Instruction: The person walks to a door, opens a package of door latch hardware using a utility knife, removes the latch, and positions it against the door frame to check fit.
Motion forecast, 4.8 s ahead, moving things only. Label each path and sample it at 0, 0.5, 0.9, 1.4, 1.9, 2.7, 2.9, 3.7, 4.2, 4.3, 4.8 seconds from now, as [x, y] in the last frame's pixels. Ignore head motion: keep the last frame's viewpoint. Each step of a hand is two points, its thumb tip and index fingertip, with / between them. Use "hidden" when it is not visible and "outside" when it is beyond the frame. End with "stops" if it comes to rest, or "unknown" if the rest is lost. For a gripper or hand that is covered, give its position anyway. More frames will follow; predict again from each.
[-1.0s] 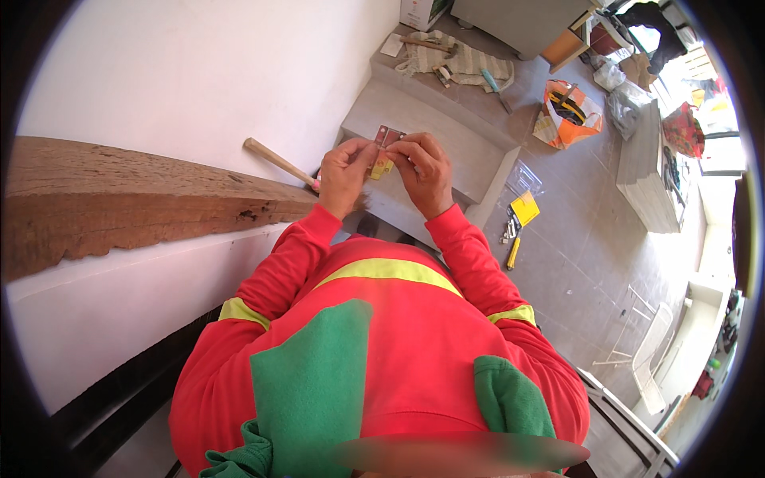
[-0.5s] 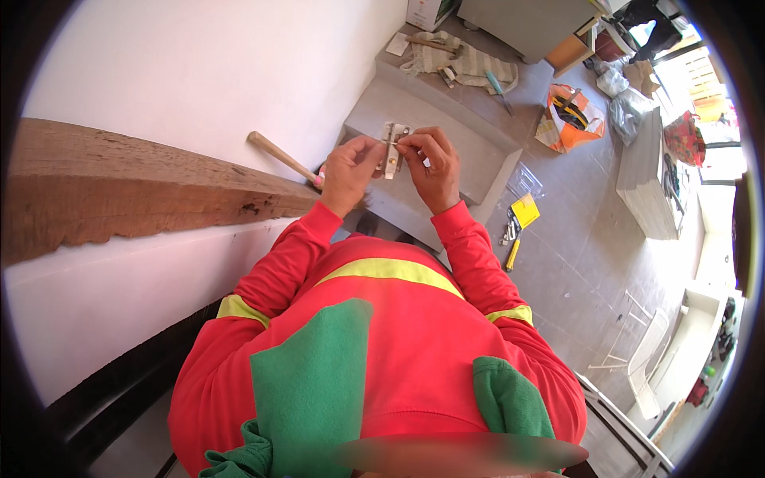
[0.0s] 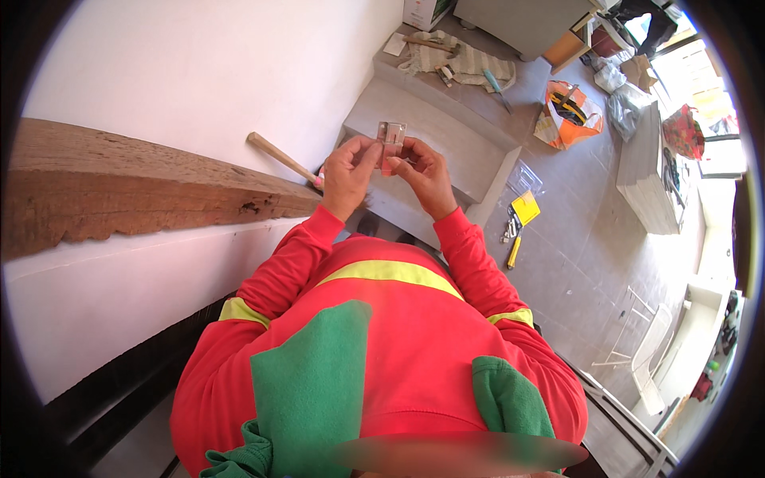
metal door latch: [390, 147] [390, 147] [350, 193] [201, 293] [159, 320] [167, 269] [168, 261] [180, 283] [237, 281] [239, 279] [244, 271]
left hand: [377, 145]/[381, 149] [378, 148]/[382, 152] [340, 188]/[341, 186] [208, 309]/[190, 307] [167, 326]/[157, 334] [173, 272]/[163, 286] [173, 263]/[164, 278] [183, 291]/[182, 304] [236, 285]/[238, 296] [238, 283]/[239, 295] [241, 277]/[243, 288]
right hand: [390, 161]/[392, 139] [389, 162]/[389, 144] [360, 185]/[356, 160] [216, 295]/[195, 264] [267, 260]/[254, 248] [433, 226]/[433, 225] [431, 226]/[431, 226] [378, 230]/[377, 227] [350, 261]/[350, 256] [332, 264]/[331, 258] [338, 269]/[338, 263]

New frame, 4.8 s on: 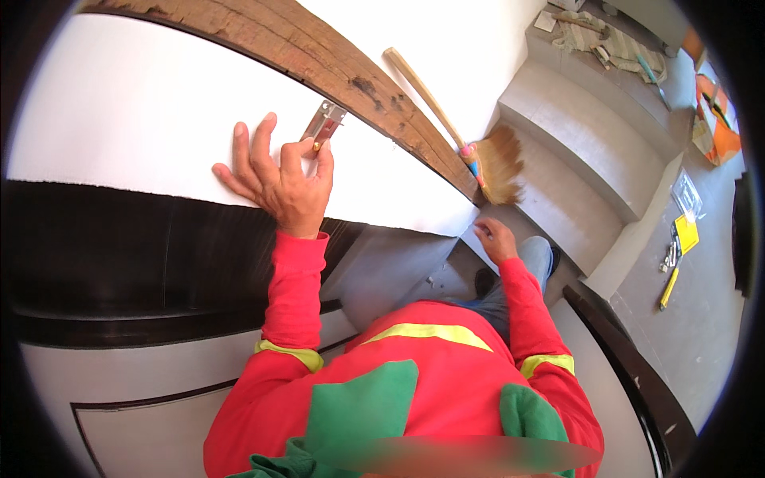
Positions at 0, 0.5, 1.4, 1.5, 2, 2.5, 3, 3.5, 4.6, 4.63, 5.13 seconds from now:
right hand: [475, 230]/[477, 223] [482, 220]/[486, 217] [338, 127]/[348, 117] [332, 133]/[344, 114] [326, 142]/[342, 115] [334, 121]/[348, 88] [332, 143]/[339, 109] [341, 127]/[351, 109] [329, 137]/[345, 125] [329, 137]/[345, 125] [332, 131]/[339, 118]

